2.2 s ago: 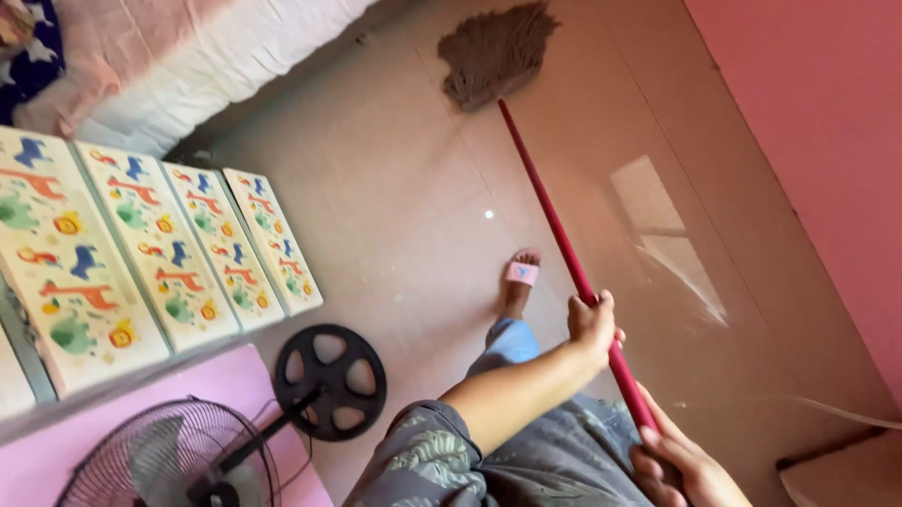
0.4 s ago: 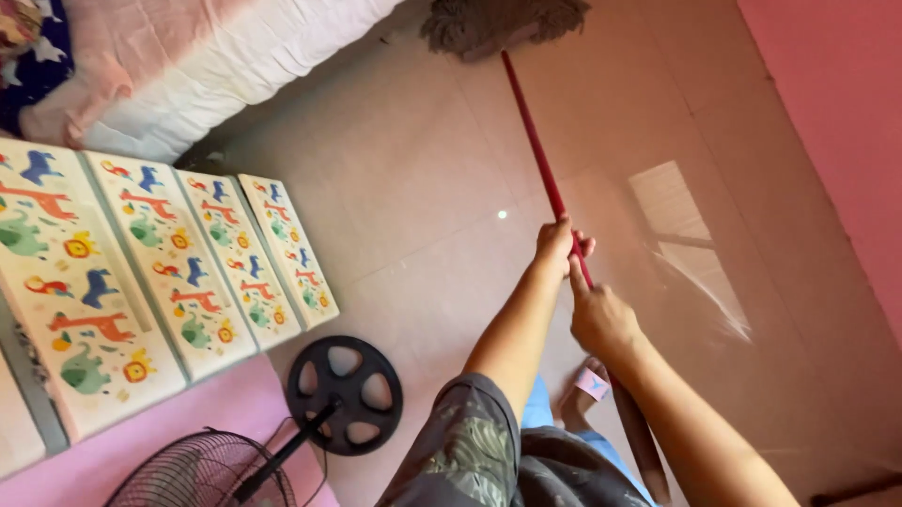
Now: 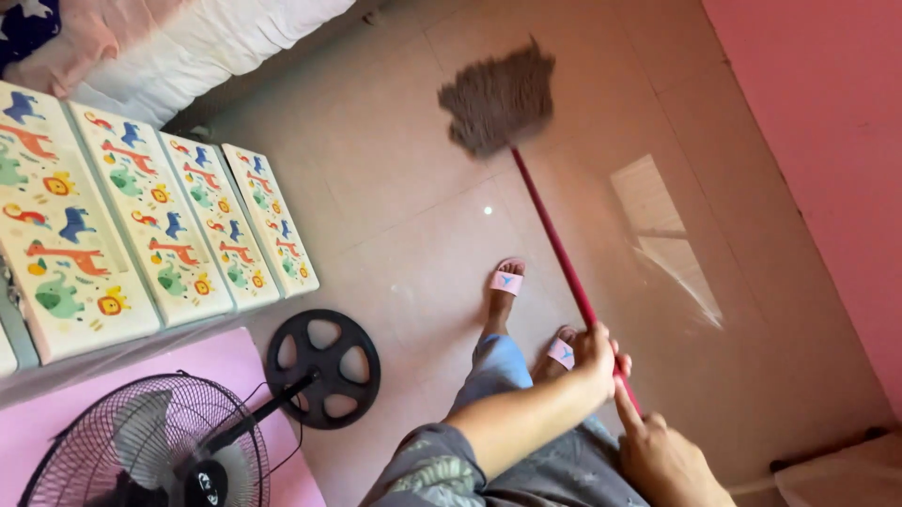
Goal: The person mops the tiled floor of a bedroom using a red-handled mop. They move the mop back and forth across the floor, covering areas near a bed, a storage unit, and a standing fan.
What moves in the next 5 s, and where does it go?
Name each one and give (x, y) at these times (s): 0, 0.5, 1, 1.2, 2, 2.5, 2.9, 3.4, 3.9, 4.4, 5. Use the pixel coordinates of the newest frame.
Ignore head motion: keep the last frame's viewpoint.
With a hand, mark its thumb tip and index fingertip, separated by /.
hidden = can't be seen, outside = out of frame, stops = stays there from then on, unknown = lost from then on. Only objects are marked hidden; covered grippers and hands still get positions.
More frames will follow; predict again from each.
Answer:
red-handled string mop: (550, 230) (527, 194) (462, 73) (462, 77) (511, 241) (448, 104) (433, 59) (463, 164) (476, 224) (400, 114) (415, 191)
left hand: (598, 330)/(600, 333) (579, 261)/(590, 277) (496, 130)/(502, 155) (505, 142)/(507, 166) (557, 322)/(562, 332) (485, 168)/(492, 189) (474, 134)/(483, 158) (508, 236)/(512, 252) (523, 304)/(527, 316) (438, 168)/(445, 190) (460, 258)/(468, 270)
right hand: (623, 436)/(615, 375) (569, 320)/(581, 288) (492, 191)/(498, 168) (499, 199)/(500, 187) (567, 376)/(565, 359) (484, 216)/(484, 212) (469, 166)/(470, 159) (510, 284)/(508, 267) (530, 356)/(529, 332) (440, 220)/(441, 213) (458, 307)/(458, 281)

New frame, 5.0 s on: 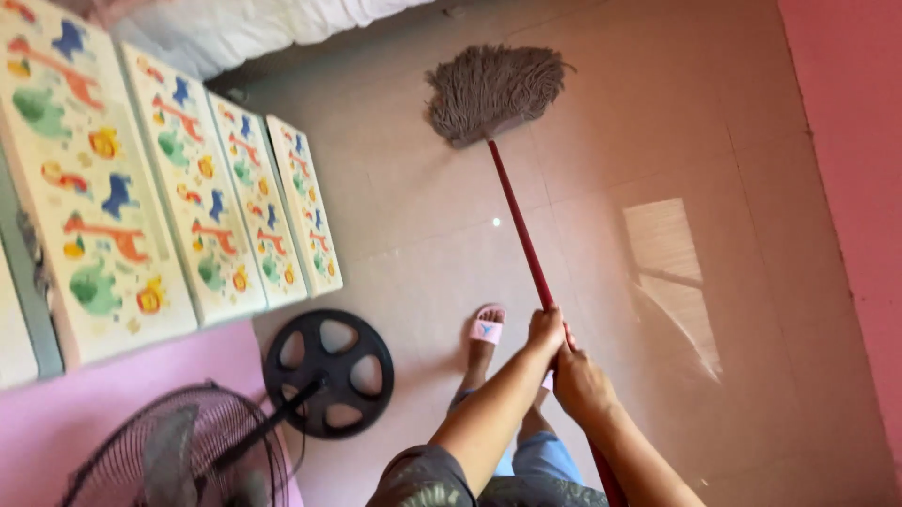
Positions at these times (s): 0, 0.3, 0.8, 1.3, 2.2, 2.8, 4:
red-handled string mop: (519, 221) (525, 282) (470, 182) (436, 162) (399, 175) (465, 349) (395, 267)
left hand: (555, 303)/(559, 317) (572, 366)/(579, 377) (521, 249)/(524, 266) (484, 235)/(487, 253) (448, 238)/(459, 254) (523, 433)/(532, 446) (452, 349)/(454, 357)
right hand: (561, 364)/(560, 332) (594, 438)/(586, 396) (520, 302)/(522, 286) (490, 296)/(494, 285) (450, 298)/(450, 287) outside/(532, 469) (450, 398)/(448, 386)

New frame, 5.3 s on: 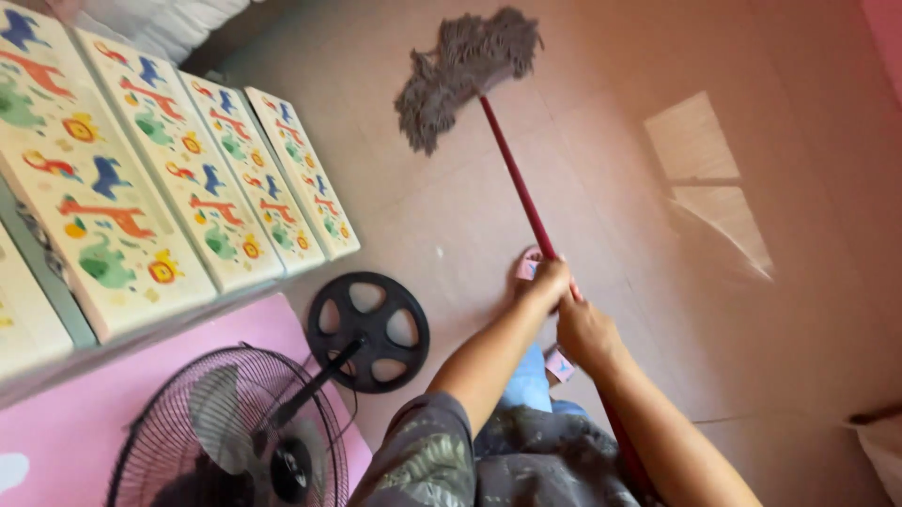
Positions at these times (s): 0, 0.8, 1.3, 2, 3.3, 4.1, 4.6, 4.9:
red-handled string mop: (516, 175) (582, 187) (675, 264) (617, 34) (802, 139) outside (885, 85) outside
left hand: (569, 258)/(566, 278) (633, 288)/(635, 310) (721, 372)/(723, 386) (667, 124)/(669, 152) (851, 250)/(846, 264) (848, 79)/(838, 110) outside outside
right hand: (566, 319)/(563, 306) (655, 359)/(646, 332) (773, 461)/(750, 431) (681, 174)/(670, 164) outside/(900, 294) (871, 152)/(861, 126) outside outside

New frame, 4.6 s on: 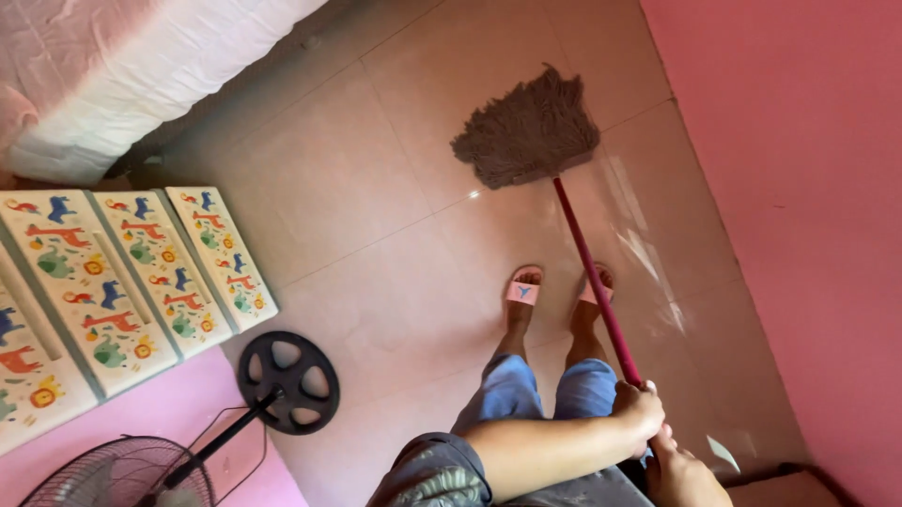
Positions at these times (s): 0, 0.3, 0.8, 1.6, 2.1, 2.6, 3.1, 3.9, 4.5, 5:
red-handled string mop: (591, 268) (600, 243) (582, 121) (688, 221) (684, 359) (740, 474) (735, 422) (703, 437) (652, 363) (593, 261)
left hand: (643, 379)/(643, 392) (663, 340)/(654, 357) (632, 203)/(623, 215) (722, 323)/(710, 333) (708, 450)/(697, 454) outside outside outside (706, 446)/(703, 459) (629, 322)/(637, 337)
right hand: (653, 460)/(654, 417) (674, 413)/(681, 388) (636, 249)/(638, 239) (737, 393)/(732, 378) outside outside outside outside outside/(713, 504) (636, 401)/(638, 371)

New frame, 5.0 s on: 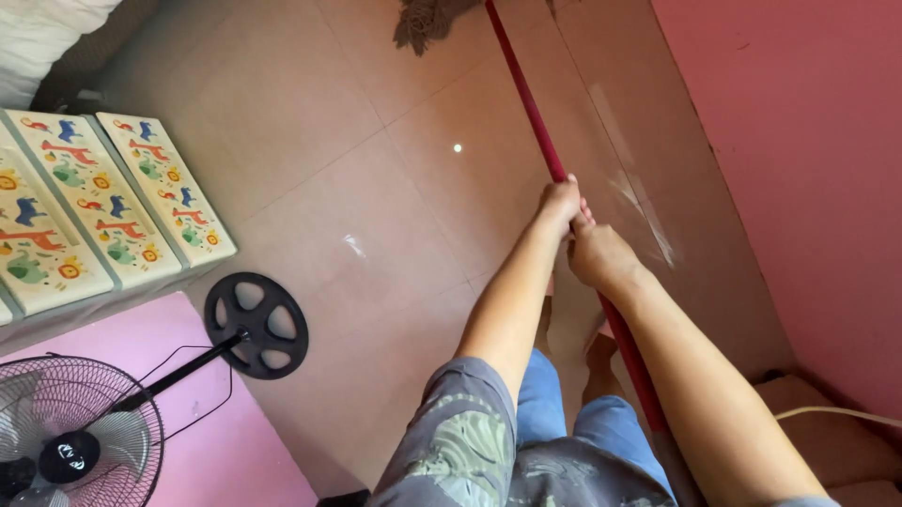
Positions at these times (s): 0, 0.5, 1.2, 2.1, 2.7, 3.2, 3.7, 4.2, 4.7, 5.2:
red-handled string mop: (527, 99) (560, 259) (551, 275) (451, 196) (515, 363) (482, 329) (378, 212) (380, 289) (430, 410) (386, 349)
left hand: (576, 178)/(587, 198) (624, 365)/(629, 374) (615, 364)/(622, 374) (511, 283)/(523, 300) (578, 464)/(588, 476) (539, 415)/(551, 433) (435, 279)/(448, 292) (437, 363)/(447, 383) (478, 493)/(489, 504) (429, 425)/(437, 445)
right hand: (578, 250)/(582, 222) (653, 454)/(639, 407) (647, 450)/(631, 406) (517, 355)/(516, 328) outside (555, 494)/(546, 452) (421, 350)/(422, 317) (432, 438)/(430, 398) outside (433, 493)/(434, 462)

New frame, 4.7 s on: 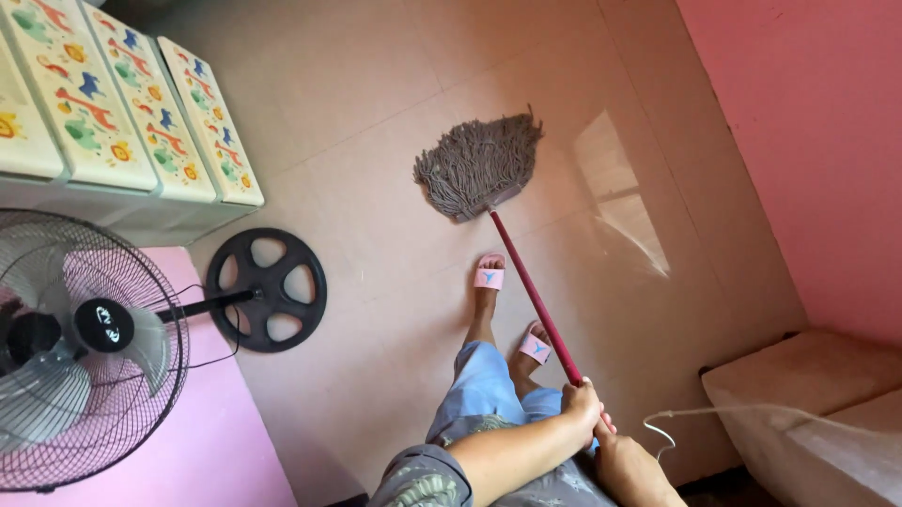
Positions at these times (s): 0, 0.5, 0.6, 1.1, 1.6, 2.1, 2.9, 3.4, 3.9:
red-handled string mop: (530, 289) (487, 228) (467, 200) (401, 131) (434, 240) (462, 337) (330, 172) (329, 228) (371, 344)
left hand: (580, 375)/(590, 388) (527, 308)/(537, 324) (513, 276)/(519, 294) (448, 195)/(453, 215) (478, 323)/(484, 332) (516, 421)/(527, 433) (373, 234)/(381, 251) (373, 304)/(379, 322) (415, 433)/(422, 446)
right hand: (606, 448)/(594, 407) (542, 364)/(536, 339) (516, 332)/(512, 308) (446, 252)/(444, 232) (501, 385)/(491, 351) (533, 497)/(526, 454) (375, 290)/(375, 270) (379, 367)/(376, 336) outside/(417, 468)

